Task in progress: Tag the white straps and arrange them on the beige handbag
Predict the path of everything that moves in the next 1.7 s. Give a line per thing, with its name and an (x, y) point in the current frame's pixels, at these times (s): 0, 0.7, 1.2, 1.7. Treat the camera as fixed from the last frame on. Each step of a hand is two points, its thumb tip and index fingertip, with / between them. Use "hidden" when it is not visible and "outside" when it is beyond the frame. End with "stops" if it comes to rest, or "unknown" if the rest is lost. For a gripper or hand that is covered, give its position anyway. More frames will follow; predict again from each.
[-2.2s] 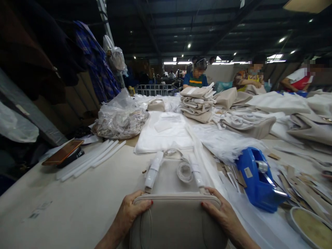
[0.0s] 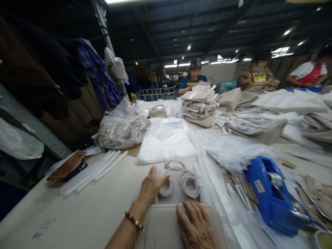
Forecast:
beige handbag: (175, 225) (177, 220) (185, 214) (193, 208)
left hand: (165, 175)/(159, 169) (181, 170)/(181, 170) (180, 168)/(182, 174) unknown

